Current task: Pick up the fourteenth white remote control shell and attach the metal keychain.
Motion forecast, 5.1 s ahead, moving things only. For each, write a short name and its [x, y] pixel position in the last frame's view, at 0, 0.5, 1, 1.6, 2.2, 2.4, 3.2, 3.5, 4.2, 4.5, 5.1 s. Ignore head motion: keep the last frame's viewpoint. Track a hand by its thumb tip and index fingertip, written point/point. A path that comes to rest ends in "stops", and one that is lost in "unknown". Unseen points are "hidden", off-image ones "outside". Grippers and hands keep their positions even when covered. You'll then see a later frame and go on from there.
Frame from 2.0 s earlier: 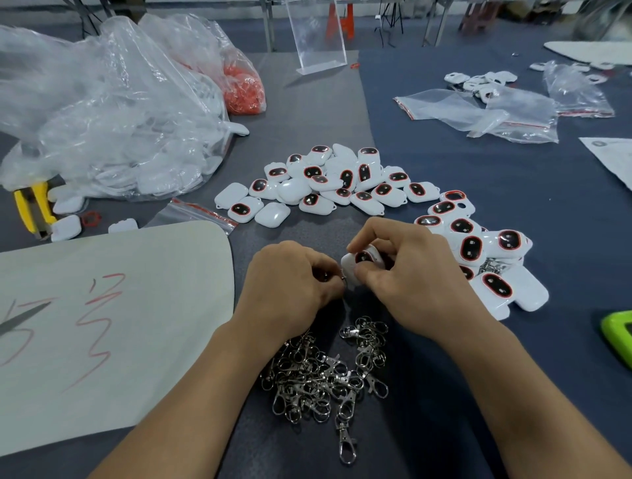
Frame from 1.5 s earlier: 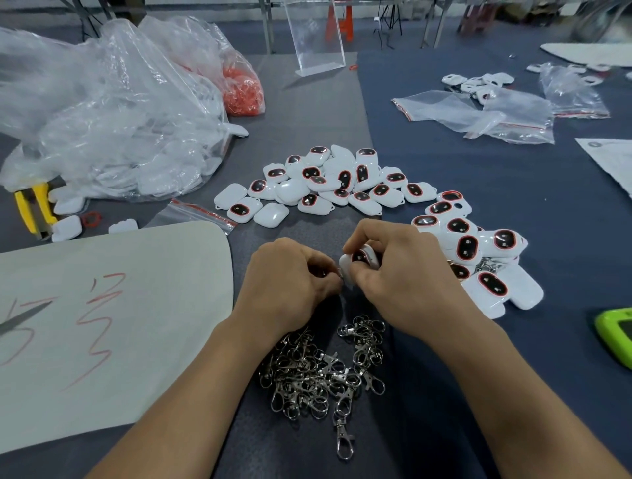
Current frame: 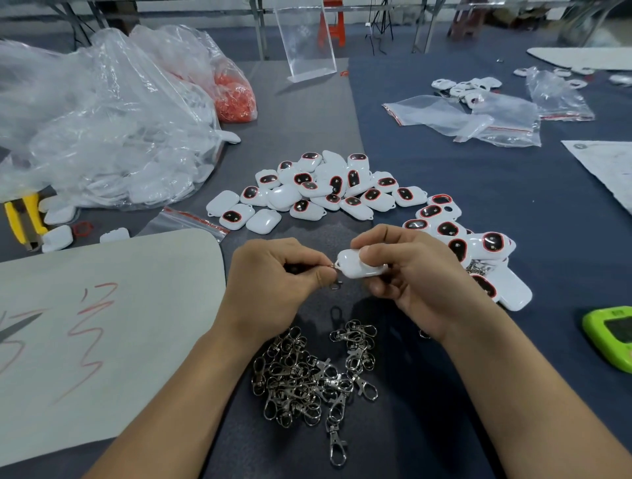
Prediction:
white remote control shell: [360, 263] [355, 250] [349, 260] [357, 250] [359, 254] [352, 258] [349, 256] [364, 253] [365, 253] [347, 253] [424, 231]
metal keychain clasp: [333, 277] [324, 253] [325, 274] [331, 267] [323, 274] [326, 275] [339, 278] [344, 280] [346, 280] [362, 268] [392, 245]
left hand: [335, 275]/[335, 268] [333, 255]/[332, 245] [329, 272]/[325, 279] [344, 254]/[344, 266] [337, 262]/[340, 266] [332, 281]/[326, 288] [329, 281]/[322, 286] [348, 261]/[357, 266] [355, 260]/[355, 268] [330, 272]/[317, 292] [312, 249]/[318, 252]
right hand: [359, 261]/[353, 251] [350, 245]/[347, 235] [343, 253]/[341, 248] [353, 247]/[348, 236] [355, 252]/[349, 239] [345, 258]/[335, 254] [340, 252]/[328, 246] [363, 245]/[347, 237] [365, 246]/[347, 240] [339, 248]/[328, 242] [445, 239]/[432, 201]

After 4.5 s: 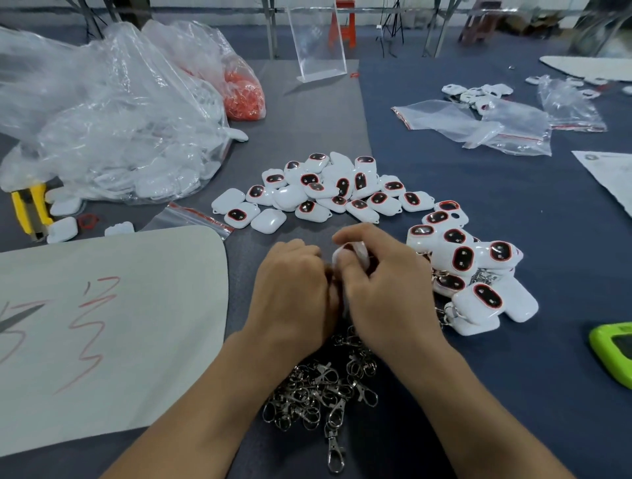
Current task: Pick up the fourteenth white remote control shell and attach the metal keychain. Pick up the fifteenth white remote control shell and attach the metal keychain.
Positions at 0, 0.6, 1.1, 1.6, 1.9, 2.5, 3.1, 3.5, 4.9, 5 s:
white remote control shell: [353, 257] [431, 236] stops
metal keychain clasp: [366, 272] [397, 250] hidden hidden hidden hidden hidden hidden hidden hidden
white remote control shell: [362, 211] [362, 211] [362, 208] [359, 250] [336, 264] [353, 263] [351, 270] [348, 270] [370, 256] [369, 257]
metal keychain clasp: hidden hidden hidden hidden [293, 312] [299, 275] [311, 266] [312, 255] [315, 258] [314, 263]
left hand: [334, 275]/[320, 294] [317, 251]/[323, 254] [315, 251]/[316, 250] [323, 300]/[324, 287] [295, 306]/[313, 293] [301, 262]/[314, 260] [318, 276]/[323, 259] [307, 248]/[312, 237] [324, 260]/[332, 251] [325, 267]/[332, 259]
right hand: [344, 251]/[333, 244] [451, 246]/[439, 207] [331, 243]/[355, 197] [356, 249]/[348, 232] [341, 240]/[328, 248] [347, 264]/[360, 243] [315, 267]/[317, 261] [316, 255]/[322, 272] [329, 255]/[327, 252] [332, 261]/[329, 258]

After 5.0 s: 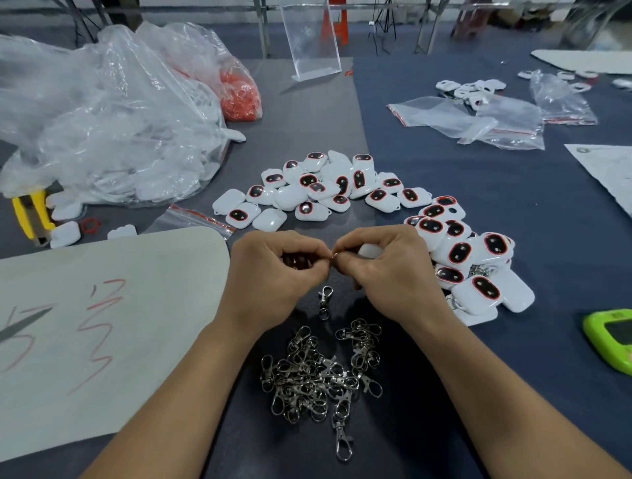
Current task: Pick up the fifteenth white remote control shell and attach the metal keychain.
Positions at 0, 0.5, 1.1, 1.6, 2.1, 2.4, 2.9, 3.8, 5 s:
white remote control shell: [369, 252] [370, 260] [361, 248] [353, 255] [353, 258] [352, 257] [346, 261] [359, 262] [362, 244]
metal keychain clasp: [316, 260] [327, 264] [317, 266] [318, 269] [323, 269] [322, 268] [319, 269] [332, 269] [333, 259]
left hand: [326, 263]/[334, 255] [326, 271]/[332, 269] [322, 273]/[322, 273] [325, 278]/[330, 275] [326, 275]/[331, 272] [323, 273]/[328, 271] [325, 274]/[329, 270] [342, 275]/[339, 269] [336, 255]/[345, 254]
right hand: [333, 257]/[330, 255] [332, 264]/[326, 262] [345, 254]/[349, 231] [342, 254]/[337, 242] [343, 252]/[336, 246] [339, 251]/[332, 246] [333, 252]/[328, 251] [353, 258]/[347, 254] [352, 242]/[346, 233]

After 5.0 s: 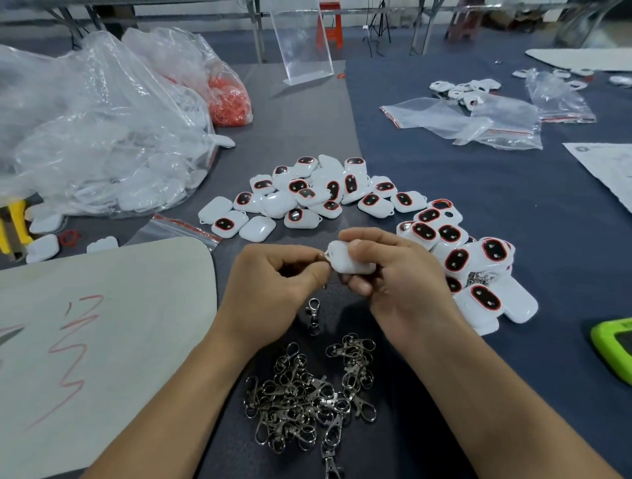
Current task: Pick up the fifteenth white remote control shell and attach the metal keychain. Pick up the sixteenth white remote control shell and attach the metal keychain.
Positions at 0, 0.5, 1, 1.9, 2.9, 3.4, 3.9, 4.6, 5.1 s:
white remote control shell: [350, 257] [341, 269] [340, 265] [336, 268] [380, 268] [403, 267] [403, 267] hidden hidden
metal keychain clasp: [323, 271] [318, 278] [320, 279] [317, 273] [386, 250] hidden hidden hidden hidden
white remote control shell: [328, 208] [328, 208] [328, 208] [328, 208] [328, 208] [322, 206] [350, 226] [364, 239] [353, 266]
metal keychain clasp: [313, 316] [313, 316] [313, 316] [313, 316] [313, 316] [313, 316] [302, 301] [300, 295] [318, 286]
white remote control shell: [302, 218] [302, 218] [302, 218] [302, 218] [302, 218] [296, 217] [314, 239] stops
left hand: [326, 266]/[336, 265] [318, 277]/[310, 292] [326, 264]/[337, 261] [320, 272]/[317, 284] [308, 265]/[308, 264] [309, 304]/[311, 284] [324, 313]/[328, 297] [322, 302]/[314, 295] [321, 261]/[326, 262]
right hand: [344, 251]/[337, 243] [332, 258]/[323, 256] [339, 251]/[335, 245] [340, 253]/[329, 249] [363, 251]/[364, 247] [307, 246]/[305, 201] [332, 251]/[343, 219] [382, 230]/[364, 227] [320, 286]/[329, 273]

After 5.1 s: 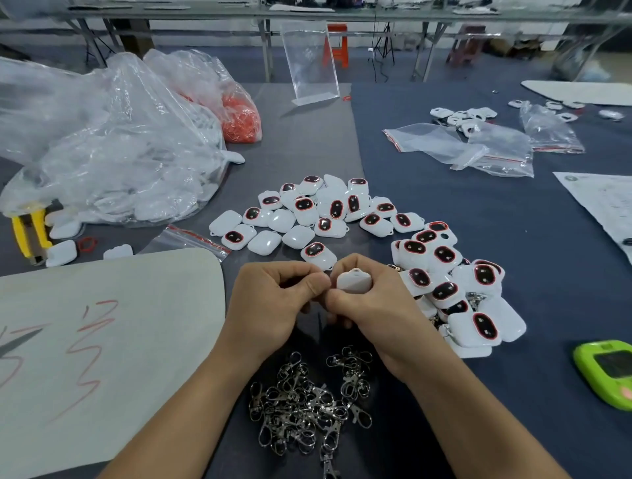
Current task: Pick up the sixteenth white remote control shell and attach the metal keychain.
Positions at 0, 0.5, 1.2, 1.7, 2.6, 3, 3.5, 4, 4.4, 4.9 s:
white remote control shell: [354, 281] [358, 278] [371, 272] [371, 273] [359, 278] [364, 282] [363, 286] [368, 286] [365, 290] [361, 273]
metal keychain clasp: [321, 299] [326, 280] [331, 277] [331, 286] [326, 291] [334, 299] [336, 302] [332, 294] [331, 305] [315, 296]
left hand: [324, 276]/[329, 277] [323, 282]/[325, 274] [327, 281]/[329, 273] [326, 285]/[331, 282] [324, 302]/[324, 298] [335, 309]/[333, 297] [334, 303]/[334, 301] [330, 302]/[333, 294] [326, 309]/[330, 302] [313, 306]/[307, 307]
right hand: [323, 299]/[331, 287] [321, 292]/[324, 297] [332, 285]/[333, 284] [331, 283]/[333, 278] [327, 291]/[321, 291] [338, 292]/[331, 296] [341, 294]/[336, 302] [344, 289]/[338, 298] [341, 293]/[335, 304] [355, 283]/[351, 268]

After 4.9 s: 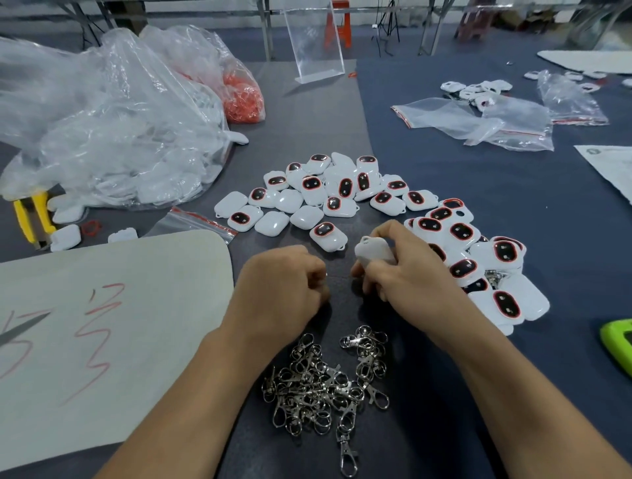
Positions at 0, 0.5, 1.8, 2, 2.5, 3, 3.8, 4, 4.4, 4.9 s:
white remote control shell: [374, 252] [348, 266] [356, 263] [360, 259] [360, 257] [356, 260] [359, 248] [365, 252] [363, 256] [371, 250]
metal keychain clasp: [325, 278] [317, 278] [331, 269] [334, 267] [333, 262] [330, 265] [332, 251] [337, 256] [337, 265] [344, 263]
left hand: [323, 287]/[317, 288] [328, 287]/[329, 283] [330, 270]/[333, 264] [337, 262]/[335, 248] [342, 269]/[331, 269] [333, 274]/[331, 270] [324, 246]/[324, 252] [338, 260]/[344, 248] [336, 268]/[340, 277] [356, 262]/[367, 259]
right hand: [366, 263]/[362, 247] [354, 260]/[350, 252] [360, 263]/[353, 255] [362, 258]/[350, 252] [363, 254]/[352, 247] [359, 258]/[351, 248] [363, 247]/[360, 240] [368, 252]/[359, 242] [363, 253]/[360, 248] [373, 243]/[354, 241]

